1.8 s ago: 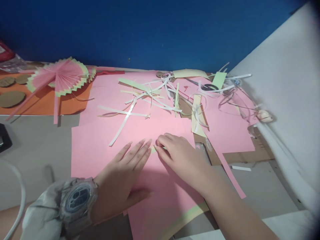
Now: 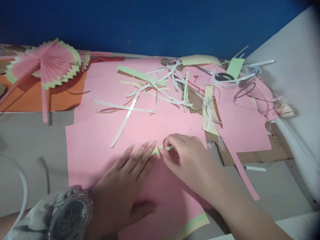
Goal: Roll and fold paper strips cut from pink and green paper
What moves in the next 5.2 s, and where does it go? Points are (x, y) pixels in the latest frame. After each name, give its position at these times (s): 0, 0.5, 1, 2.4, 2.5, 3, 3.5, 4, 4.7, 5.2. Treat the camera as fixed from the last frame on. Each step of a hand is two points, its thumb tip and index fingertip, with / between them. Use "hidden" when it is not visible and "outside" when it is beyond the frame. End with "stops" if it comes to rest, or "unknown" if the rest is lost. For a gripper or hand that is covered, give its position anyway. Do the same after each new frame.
pink paper sheet with green edge strips: (158, 195) (159, 195) (158, 195) (156, 195) (157, 195) (157, 197) (159, 204) (150, 202) (159, 193) (173, 164)
right hand: (168, 149)/(170, 153) (173, 147)/(181, 152) (174, 144)/(180, 153) (171, 145)/(172, 138) (168, 148)/(167, 141) (173, 146)/(166, 140) (169, 151)/(169, 152) (155, 145)/(155, 153) (164, 141)/(163, 149) (188, 116)/(187, 122)

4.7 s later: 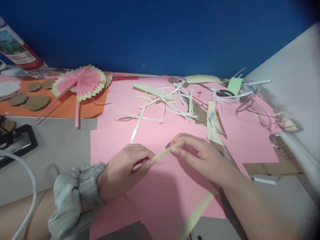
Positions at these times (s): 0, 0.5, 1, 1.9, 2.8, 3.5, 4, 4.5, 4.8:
pink paper sheet with green edge strips: (171, 191) (183, 167) (175, 176) (156, 196) (151, 197) (150, 195) (153, 197) (156, 198) (156, 198)
black-handled scissors: (221, 93) (221, 93) (221, 93) (219, 91) (256, 41) (177, 149) (170, 157) stops
left hand: (155, 159)/(154, 166) (149, 148)/(150, 154) (141, 147)/(143, 142) (156, 157)/(140, 166) (149, 143)/(138, 155) (148, 141)/(141, 155) (150, 144)/(145, 158) (150, 144)/(143, 158) (151, 143)/(148, 157)
right hand: (174, 146)/(173, 154) (194, 126)/(194, 131) (186, 132)/(185, 136) (220, 94)/(221, 92) (252, 52)/(265, 38) (180, 159)/(176, 159) (170, 171)/(167, 168) (165, 170)/(175, 168) (165, 168)/(177, 166)

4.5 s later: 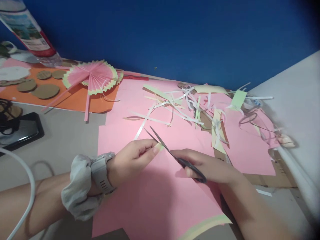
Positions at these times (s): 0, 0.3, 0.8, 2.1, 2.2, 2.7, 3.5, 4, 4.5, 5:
pink paper sheet with green edge strips: (165, 200) (165, 200) (164, 199) (164, 195) (164, 195) (163, 194) (162, 196) (156, 197) stops
black-handled scissors: (178, 159) (177, 159) (176, 157) (173, 156) (173, 156) (173, 156) (174, 150) (173, 140) (168, 147) (170, 145)
left hand: (161, 146)/(152, 159) (161, 145)/(156, 158) (161, 145)/(154, 159) (161, 145)/(154, 158) (161, 144)/(153, 158) (161, 144)/(153, 158) (162, 147)/(161, 155) (165, 154)/(157, 133) (166, 147)/(162, 150) (160, 142)/(161, 147)
right hand: (175, 173)/(182, 172) (175, 171)/(185, 170) (173, 172)/(185, 168) (173, 168)/(175, 170) (172, 168)/(175, 171) (174, 167)/(178, 172) (172, 161)/(181, 162) (177, 150)/(179, 137) (173, 153)/(176, 138) (175, 150)/(178, 136)

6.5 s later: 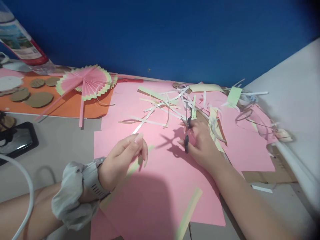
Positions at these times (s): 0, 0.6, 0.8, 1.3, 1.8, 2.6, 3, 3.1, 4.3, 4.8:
black-handled scissors: (186, 130) (184, 131) (183, 129) (181, 128) stops
small green paper offcut: (146, 159) (150, 155) (140, 153) (138, 154) (159, 149) (144, 166) (159, 160) (164, 164) (143, 171) hidden
left hand: (142, 135)/(144, 160) (150, 139)/(147, 155) (140, 123)/(141, 146) (137, 122)/(132, 146) (155, 139)/(152, 150) (152, 141)/(144, 165) (159, 147)/(156, 160) (161, 152)/(158, 162) (153, 144)/(146, 167) (108, 87)/(109, 103)

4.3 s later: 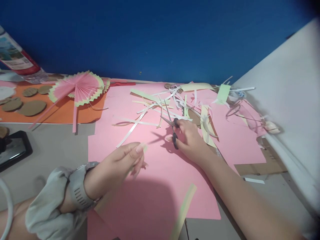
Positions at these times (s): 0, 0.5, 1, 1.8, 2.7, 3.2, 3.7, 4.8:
pink paper sheet with green edge strips: (146, 196) (146, 196) (146, 196) (146, 196) (146, 196) (152, 159) (145, 143) (153, 194)
black-handled scissors: (173, 126) (173, 126) (173, 125) (173, 125) (174, 126) (191, 114) (192, 127) (182, 145)
left hand: (144, 144)/(139, 167) (96, 92)/(99, 108) (97, 98)/(95, 103) (104, 107)/(101, 113) (144, 162)/(146, 133) (130, 128)/(124, 134) (122, 119)/(116, 124) (142, 147)/(133, 153)
right hand: (172, 136)/(172, 132) (172, 136)/(174, 132) (173, 134)/(175, 134) (173, 135)/(176, 134) (172, 135)/(173, 132) (180, 125)/(179, 121) (171, 147)/(168, 146) (176, 169)/(183, 161)

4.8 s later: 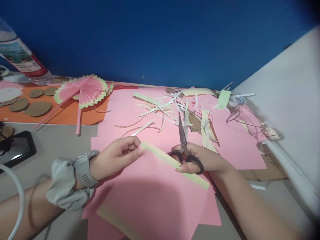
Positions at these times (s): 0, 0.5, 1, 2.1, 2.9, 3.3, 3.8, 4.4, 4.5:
pink paper sheet with green edge strips: (155, 197) (150, 194) (151, 165) (156, 185) (149, 184) stops
black-handled scissors: (184, 148) (178, 144) hidden (184, 128) (171, 141) (170, 142) stops
left hand: (144, 149)/(136, 155) (137, 135)/(130, 148) (121, 122)/(125, 125) (164, 137)/(157, 147) (160, 133)/(163, 139) (160, 134)/(161, 141) (161, 135)/(160, 143) stops
right hand: (178, 172)/(185, 164) (178, 162)/(177, 160) unknown

